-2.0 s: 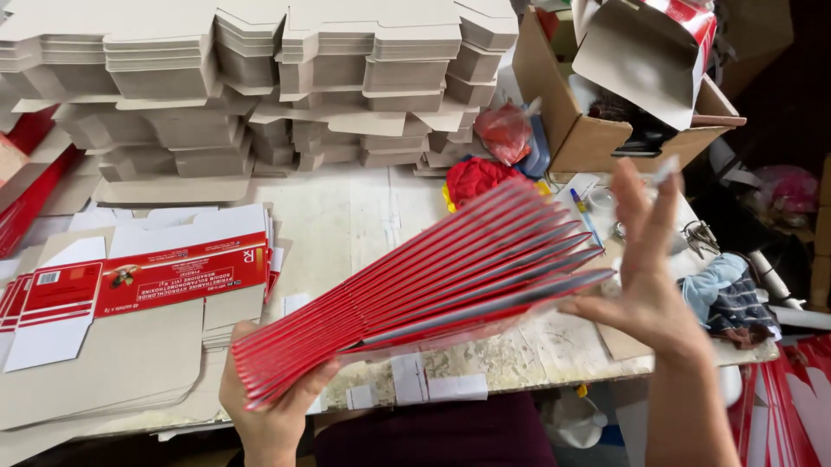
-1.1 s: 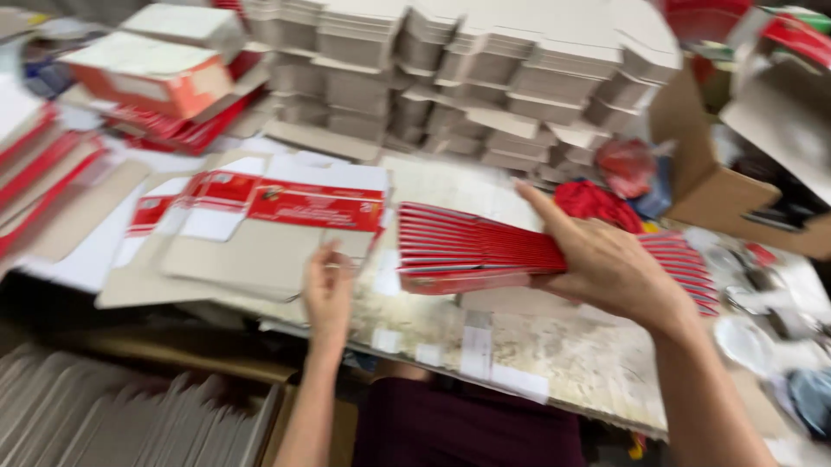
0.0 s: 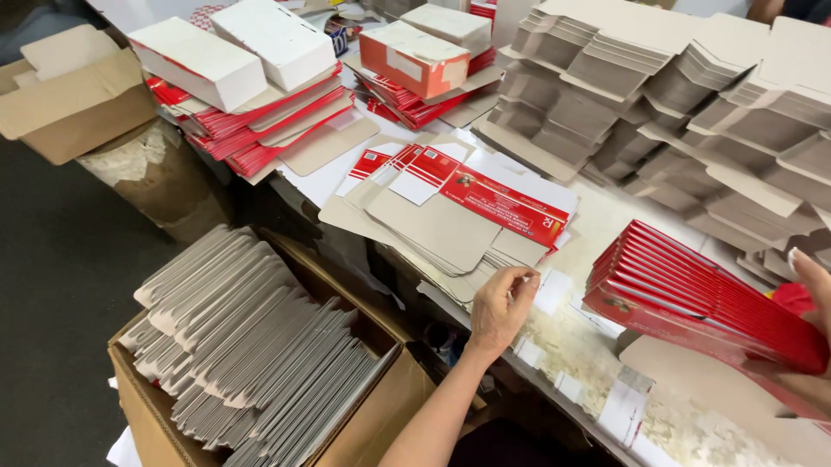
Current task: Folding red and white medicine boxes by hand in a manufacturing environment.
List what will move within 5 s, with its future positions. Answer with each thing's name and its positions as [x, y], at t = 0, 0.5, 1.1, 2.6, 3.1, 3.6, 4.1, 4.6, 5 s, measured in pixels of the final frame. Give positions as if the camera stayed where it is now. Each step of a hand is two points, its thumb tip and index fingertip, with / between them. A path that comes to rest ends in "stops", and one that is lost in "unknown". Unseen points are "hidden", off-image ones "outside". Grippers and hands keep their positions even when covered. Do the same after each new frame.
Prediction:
bundle of folded red cartons: [721, 311] [714, 317] [716, 356] hidden hidden [280, 11] [395, 14] [389, 43] [411, 54]
orange and white box: [413, 58] [413, 58] [413, 58] [413, 90] [414, 86] [413, 194] [433, 199] stops
white rectangular box: [448, 27] [448, 27] [448, 27] [448, 27] [448, 27] [448, 27] [480, 74] [503, 108] outside
left hand: [534, 280]/[530, 273] [531, 278]/[529, 275] [546, 307]/[530, 266] unknown
right hand: [745, 354]/[797, 263] [746, 361]/[798, 268] [695, 351]/[720, 269] [404, 121]/[415, 64] [414, 113]/[426, 59] [437, 223]/[446, 170] [439, 85]/[438, 77] [488, 79]/[473, 84] outside

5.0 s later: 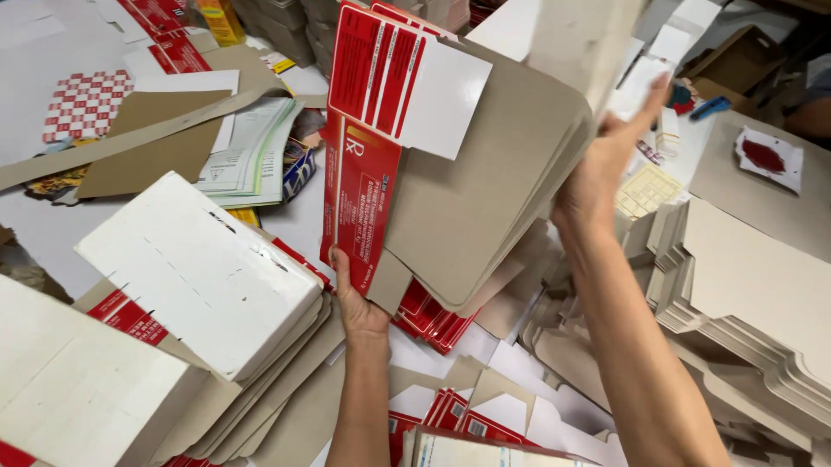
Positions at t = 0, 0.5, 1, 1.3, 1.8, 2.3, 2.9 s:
bundle of folded red cartons: [435, 169] [440, 226] [441, 243] [441, 233] [448, 233] [448, 229] [438, 225]
orange and white box: [493, 454] [493, 454] [493, 454] [493, 454] [493, 454] [480, 433] [488, 384]
white rectangular box: [584, 52] [618, 89] [481, 162] [484, 164] [501, 168] [505, 158] [505, 158]
left hand: [336, 253]/[353, 236] [368, 245]/[361, 237] [386, 250]/[366, 242] [397, 243]/[395, 235] [417, 273]/[378, 240] [403, 272]/[391, 240] [395, 276]/[347, 249]
right hand: [558, 110]/[674, 80] [560, 159]/[747, 64] [461, 205]/[509, 113] [466, 205]/[513, 121] [474, 224]/[512, 148] [496, 442]/[486, 417] [537, 421]/[553, 304]

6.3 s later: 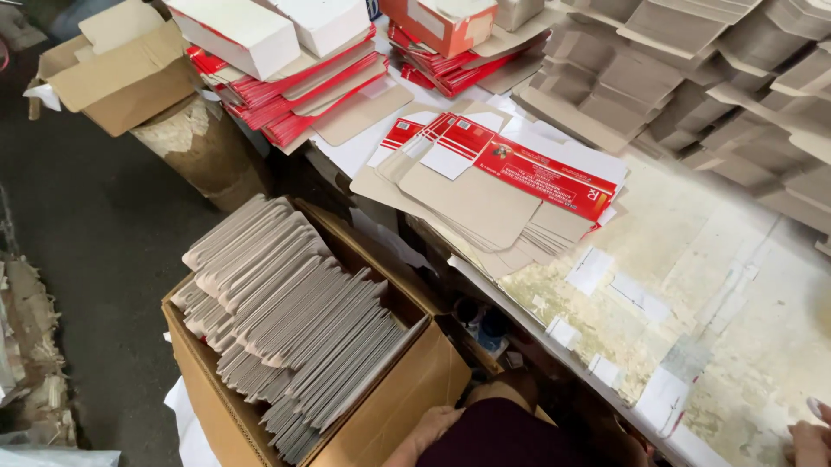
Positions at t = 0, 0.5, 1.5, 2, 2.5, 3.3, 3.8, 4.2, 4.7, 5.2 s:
red and white carton blank: [500, 182] [500, 182] [500, 182] [500, 182] [500, 182] [641, 322] [649, 392] [640, 368] [532, 180] [758, 465]
red and white carton blank: hidden hidden hidden hidden hidden [559, 224] [594, 264] [617, 229] [551, 203] [492, 179]
left hand: [463, 405]/[464, 418] [472, 404]/[465, 424] [471, 406]/[469, 422] [473, 394]/[470, 388] [473, 268]/[488, 238] [601, 395]/[638, 392] [569, 327]/[560, 285] [552, 287]/[547, 256] [481, 126]/[478, 76] [643, 336]/[655, 273]
right hand: [797, 416]/[815, 406] [803, 426]/[816, 419] [810, 432]/[821, 423] [810, 428]/[826, 418] [787, 402]/[825, 386] outside [797, 440]/outside [770, 439]/outside [805, 458]/outside outside

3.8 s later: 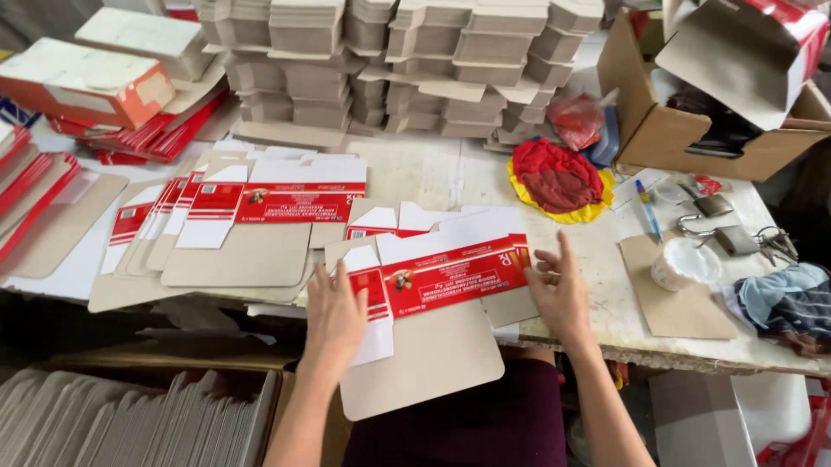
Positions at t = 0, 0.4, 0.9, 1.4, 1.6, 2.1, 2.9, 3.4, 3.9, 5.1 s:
red and white carton blank: [428, 301] [416, 288] [241, 191] [495, 302] [498, 303] [510, 302] [516, 308] [464, 311] [468, 288] [488, 313]
red and white carton blank: [377, 230] [374, 194] [314, 199] [249, 205] stops
left hand: [369, 290]/[346, 262] [334, 268]/[320, 245] [154, 166]/[117, 121] [417, 263]/[396, 213] [417, 272]/[419, 236] [419, 268]/[411, 238] [438, 260]/[448, 259] [401, 291]/[400, 275] [406, 287]/[386, 247] [443, 315]/[414, 267]
right hand: [530, 269]/[566, 230] [519, 279]/[545, 234] [538, 277]/[557, 243] [583, 278]/[631, 238] [577, 279]/[627, 240] [591, 273]/[616, 240] [581, 275]/[603, 243] [519, 312]/[551, 256] [547, 299]/[586, 243] [750, 293]/[711, 270]

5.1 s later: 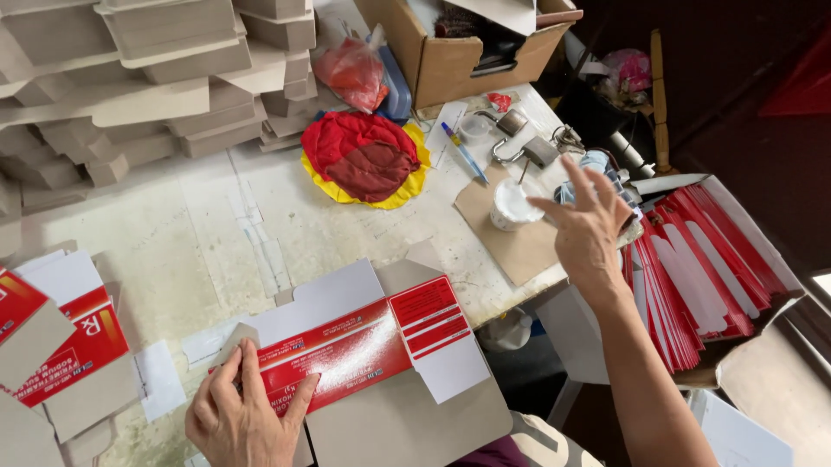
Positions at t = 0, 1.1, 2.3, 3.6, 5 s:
red and white carton blank: [357, 370] [354, 372] [346, 376] [376, 409] [338, 349]
left hand: [312, 378]/[246, 345] [313, 390]/[244, 357] [325, 384]/[270, 345] [358, 370]/[347, 372] [303, 323]/[272, 293]
right hand: [570, 211]/[535, 201] [445, 255]/[424, 248] [389, 308]/[392, 247] [351, 293]/[319, 226] [42, 337]/outside

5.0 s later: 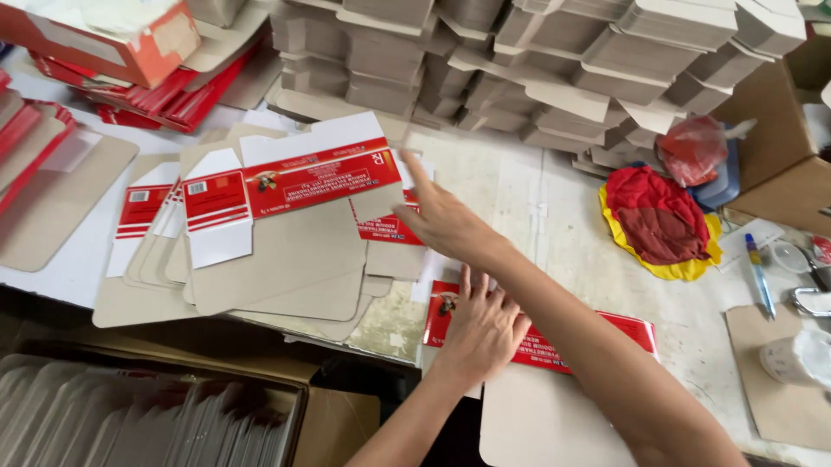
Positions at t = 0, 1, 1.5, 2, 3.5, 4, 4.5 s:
red and white carton blank: [545, 357] [510, 350] [544, 351] [548, 366] hidden hidden hidden
red and white carton blank: [292, 201] hidden hidden hidden [549, 366] [550, 360] [557, 362]
left hand: [531, 317]/[519, 277] [491, 291]/[487, 244] [537, 320]/[525, 260] [523, 302]/[536, 261] [436, 281]/[458, 281] [465, 307]/[455, 266] [485, 321]/[478, 266]

